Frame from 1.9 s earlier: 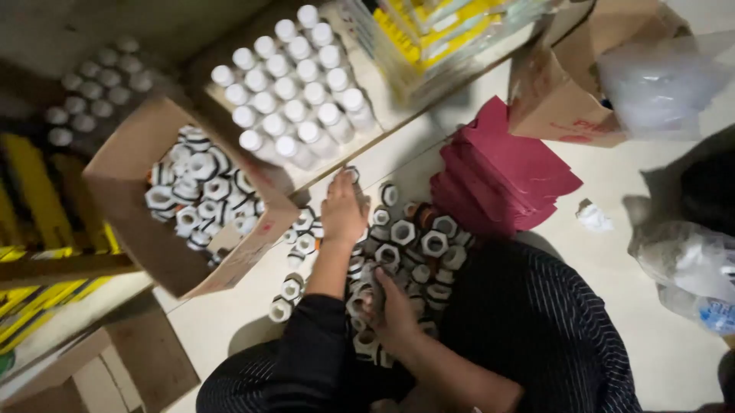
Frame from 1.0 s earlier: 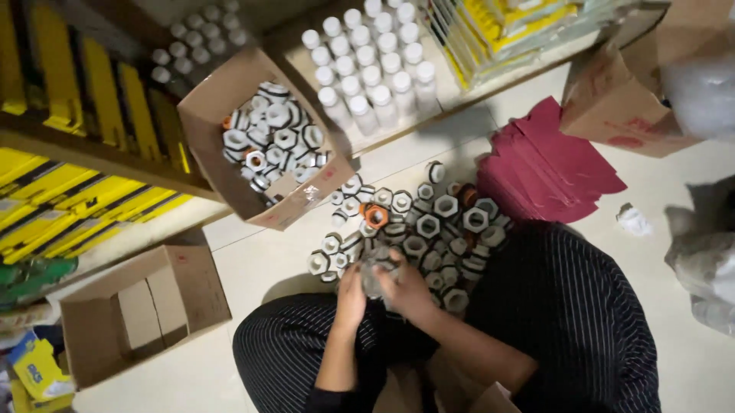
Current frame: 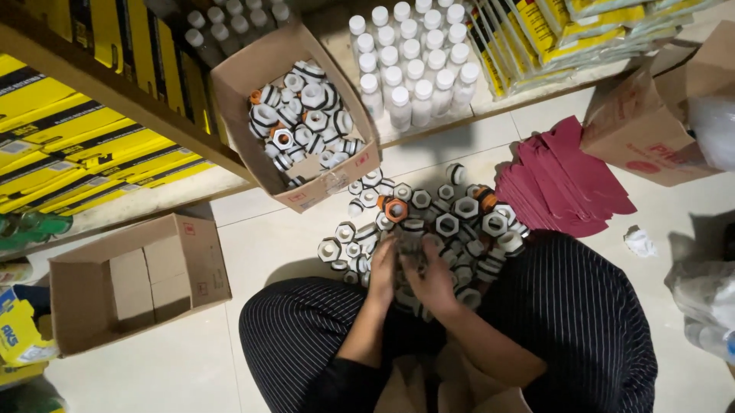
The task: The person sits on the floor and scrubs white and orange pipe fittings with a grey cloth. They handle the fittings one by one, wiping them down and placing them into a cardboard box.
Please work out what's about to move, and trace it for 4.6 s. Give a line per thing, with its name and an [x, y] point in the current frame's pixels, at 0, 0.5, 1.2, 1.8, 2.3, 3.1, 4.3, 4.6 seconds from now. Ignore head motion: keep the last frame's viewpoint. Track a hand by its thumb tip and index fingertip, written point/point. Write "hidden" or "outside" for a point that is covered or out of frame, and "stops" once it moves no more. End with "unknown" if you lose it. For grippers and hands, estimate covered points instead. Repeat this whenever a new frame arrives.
small white pipe fitting: hidden hidden hidden [396, 248] [397, 239] [385, 247] [389, 246] [351, 233]
left hand: [393, 243]/[404, 242] [382, 238]/[396, 237] [397, 245]/[401, 241] [402, 260]/[408, 262] [385, 238]/[395, 235] [384, 242]/[396, 258] [391, 241]/[404, 261] [327, 225]/[351, 218]
right hand: [404, 258]/[421, 239] [405, 263]/[417, 238] [411, 229]/[411, 250] [415, 261]/[413, 237] [416, 263]/[414, 240] [405, 270]/[401, 243] [398, 259]/[411, 238] [401, 248]/[412, 234]

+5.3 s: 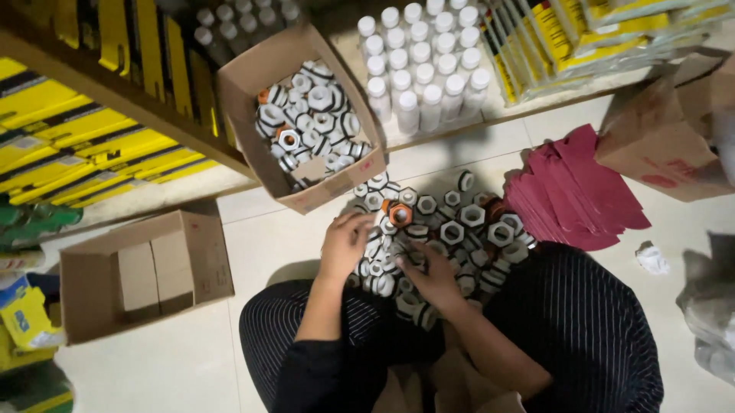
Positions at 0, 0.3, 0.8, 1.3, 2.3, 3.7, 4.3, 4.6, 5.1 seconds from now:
grey cloth: [408, 254] [407, 253] [416, 247] [407, 271] [417, 262] [423, 249] [422, 249] [421, 254] [415, 251]
white pipe fitting with black ring: hidden [352, 230] [400, 248] [397, 267] [403, 259] [406, 261] [407, 263] [410, 272] [404, 265]
left hand: [369, 223]/[376, 218] [382, 242]/[371, 231] [405, 250]/[408, 248] [383, 251]/[385, 250] [396, 248]/[404, 238] [411, 258]/[411, 245] [413, 261]/[407, 253] [418, 273]/[404, 236] [414, 266]/[399, 233]
right hand: [396, 255]/[412, 242] [399, 254]/[413, 241] [415, 243]/[430, 235] [406, 280]/[409, 255] [417, 269]/[423, 253] [418, 238]/[440, 232] [410, 239]/[437, 238] [407, 240]/[431, 239] [406, 246]/[430, 242]

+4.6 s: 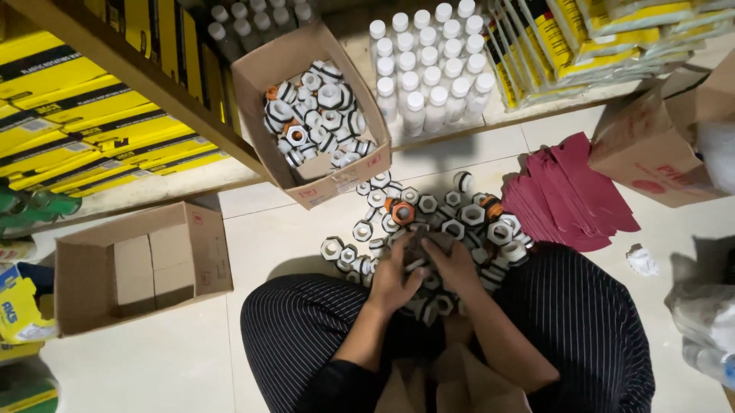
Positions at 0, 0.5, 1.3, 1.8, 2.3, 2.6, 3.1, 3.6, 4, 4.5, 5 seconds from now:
grey cloth: [425, 247] [420, 243] [418, 241] [426, 239] [430, 239] [423, 246] [431, 253] [426, 265] [420, 296] [438, 282] [436, 265]
white pipe fitting with black ring: [415, 263] [409, 256] [404, 246] [412, 252] [418, 255] [405, 246] [413, 256] [410, 265] [404, 272] [413, 272] [415, 265]
left hand: [423, 263]/[410, 228] [419, 257]/[405, 225] [394, 243]/[405, 233] [433, 276]/[420, 254] [415, 253]/[413, 229] [417, 261]/[405, 226] [422, 260]/[413, 237] [424, 278]/[420, 256] [422, 302]/[420, 292] [419, 297]/[417, 270] [434, 296]/[428, 269]
right hand: [413, 232]/[434, 234] [413, 236]/[434, 236] [418, 238]/[431, 229] [419, 233]/[438, 227] [433, 239]/[449, 224] [411, 236]/[439, 229] [438, 251]/[448, 237] [434, 272]/[433, 247] [425, 302]/[423, 280] [436, 285]/[447, 264] [431, 269]/[442, 248]

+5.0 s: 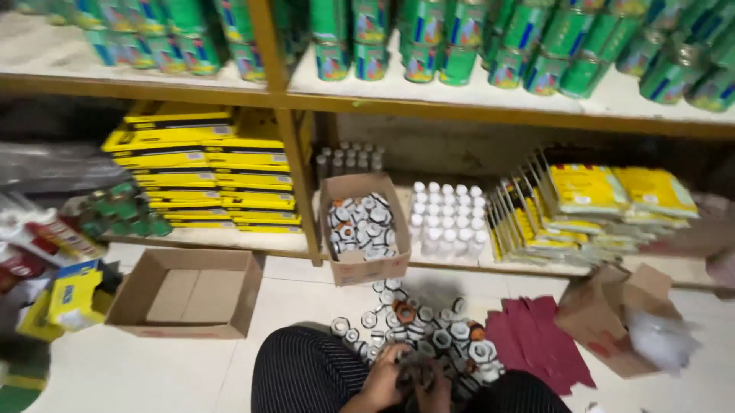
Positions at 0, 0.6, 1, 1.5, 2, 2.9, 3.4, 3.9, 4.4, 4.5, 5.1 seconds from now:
grey cloth: [418, 372] [420, 357] [407, 359] [421, 359] [410, 391] [451, 356] [417, 368] [414, 369] [403, 387] [402, 387] [419, 363]
white pipe fitting with black ring: [403, 359] [394, 353] [395, 354] [398, 363] [396, 380] [347, 261] stops
orange pipe fitting: [405, 312] [405, 312] [405, 312] [405, 312] [405, 312] [405, 315] [404, 361] [401, 367] [395, 371] [395, 372] [387, 365]
left hand: [414, 383]/[414, 359] [396, 361]/[399, 339] [391, 345]/[404, 339] [406, 373]/[405, 348] [405, 396]/[414, 370] [408, 329]/[404, 318] [408, 361]/[413, 359] [404, 368]/[406, 370] [390, 357]/[395, 355] [391, 360]/[394, 360] [375, 352]/[384, 341]
right hand: [414, 374]/[426, 358] [410, 366]/[424, 353] [404, 368]/[414, 347] [426, 363]/[435, 350] [417, 397]/[410, 380] [457, 347]/[454, 352] [415, 361]/[425, 353] [416, 363]/[424, 368] [403, 386]/[405, 363] [405, 391]/[402, 368] [410, 355]/[428, 356]

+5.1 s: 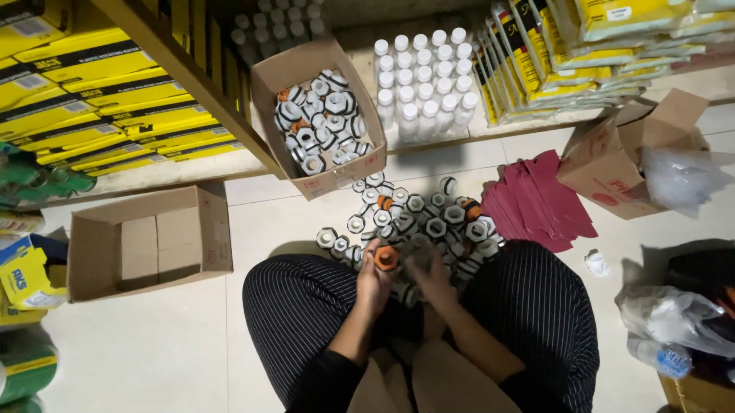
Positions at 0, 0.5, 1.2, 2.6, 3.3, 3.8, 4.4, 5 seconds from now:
grey cloth: [417, 256] [411, 261] [397, 279] [424, 254] [429, 246] [418, 249] [423, 246] [403, 270]
orange pipe fitting: [386, 258] [397, 275] [374, 259] [401, 273] [360, 111] stops
white pipe fitting with black ring: hidden hidden hidden hidden hidden hidden [368, 206] [398, 255]
left hand: [369, 253]/[377, 239] [397, 261]/[402, 267] [374, 250]/[376, 256] [396, 257]/[405, 266] [332, 142]/[317, 124] [380, 199]/[377, 182] [374, 213]/[366, 214] [383, 257]/[387, 252]
right hand: [405, 252]/[426, 244] [407, 259]/[422, 249] [399, 284]/[402, 263] [424, 251]/[431, 244] [430, 230]/[451, 242] [418, 245]/[426, 248] [426, 239]/[426, 242] [397, 282]/[406, 263]

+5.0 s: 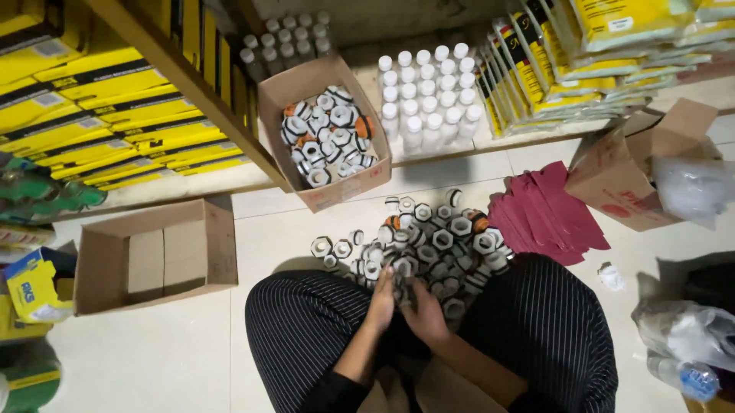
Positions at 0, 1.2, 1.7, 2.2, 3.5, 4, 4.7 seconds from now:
grey cloth: [405, 283] [410, 290] [411, 280] [422, 272] [418, 273] [406, 280] [417, 264]
white pipe fitting with black ring: [401, 268] [399, 283] [398, 276] [404, 274] [405, 281] [350, 214] [370, 146]
left hand: [385, 271]/[389, 265] [400, 271]/[403, 269] [394, 264]/[402, 271] [404, 266]/[402, 264] [390, 264]/[402, 268] [337, 204]/[347, 205] [337, 263]/[315, 239]
right hand: [399, 296]/[409, 277] [409, 297]/[411, 275] [404, 282]/[415, 275] [411, 269]/[425, 266] [415, 261]/[422, 281] [406, 261]/[402, 276] [424, 254]/[426, 273]

